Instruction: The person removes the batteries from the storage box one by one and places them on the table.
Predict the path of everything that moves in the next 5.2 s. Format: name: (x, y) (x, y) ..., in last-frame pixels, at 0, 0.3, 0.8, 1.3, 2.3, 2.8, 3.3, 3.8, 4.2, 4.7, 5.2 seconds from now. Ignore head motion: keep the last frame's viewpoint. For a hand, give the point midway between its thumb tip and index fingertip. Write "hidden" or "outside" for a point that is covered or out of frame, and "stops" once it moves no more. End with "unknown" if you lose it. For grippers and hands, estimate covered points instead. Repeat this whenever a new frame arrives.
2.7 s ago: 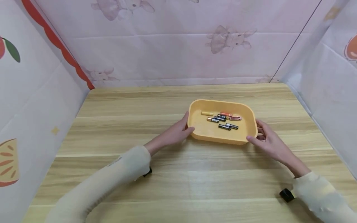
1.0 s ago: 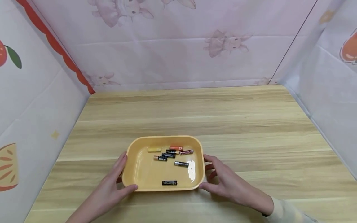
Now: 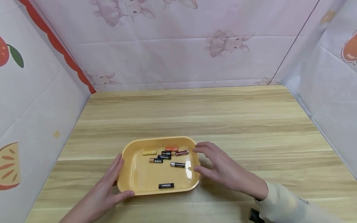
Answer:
black battery: (166, 186) (166, 186) (166, 186) (166, 186) (166, 174) (186, 127) (209, 112) (212, 123) (208, 132) (206, 135) (205, 135)
right hand: (190, 159) (175, 162) (169, 174) (172, 177) (169, 174) (187, 131) (206, 117) (209, 126) (205, 136) (202, 138) (202, 136)

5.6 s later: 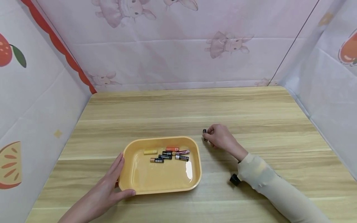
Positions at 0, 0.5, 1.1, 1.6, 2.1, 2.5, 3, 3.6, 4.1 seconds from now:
black and silver battery: (182, 158) (182, 158) (182, 158) (182, 158) (182, 158) (175, 159) (173, 151) (206, 108) (221, 103)
right hand: (202, 137) (203, 132) (191, 128) (176, 152) (177, 158) (177, 158) (172, 154) (199, 109) (215, 103)

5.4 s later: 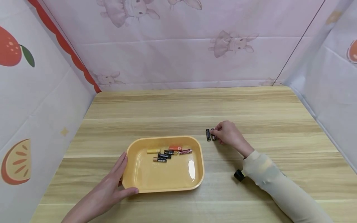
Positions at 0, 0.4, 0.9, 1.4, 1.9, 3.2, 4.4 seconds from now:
dark red battery: (185, 152) (185, 152) (185, 152) (185, 152) (185, 152) (183, 131) (231, 115)
right hand: (210, 135) (210, 133) (207, 123) (188, 134) (181, 153) (180, 136) (226, 115)

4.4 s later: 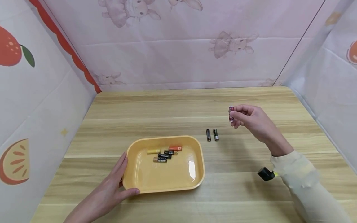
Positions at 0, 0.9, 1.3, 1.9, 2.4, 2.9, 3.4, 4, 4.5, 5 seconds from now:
dark red battery: (231, 115) (221, 133) stops
right hand: (226, 114) (218, 135) (218, 136) (218, 135) (218, 133) (208, 119) (178, 133) (169, 149) (172, 152) (172, 153)

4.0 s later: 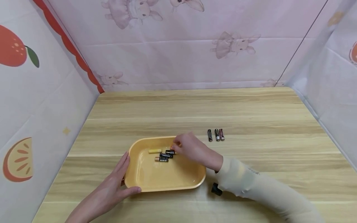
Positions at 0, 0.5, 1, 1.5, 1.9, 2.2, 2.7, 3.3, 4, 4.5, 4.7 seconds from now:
orange battery: (173, 148) (175, 149) (174, 152) (181, 136) (201, 120) (218, 111) (231, 115) (241, 116) (231, 129) (227, 134) (227, 134)
right hand: (170, 149) (173, 152) (174, 153) (180, 141) (199, 125) (215, 117) (229, 114) (238, 117) (226, 128) (222, 133) (223, 134)

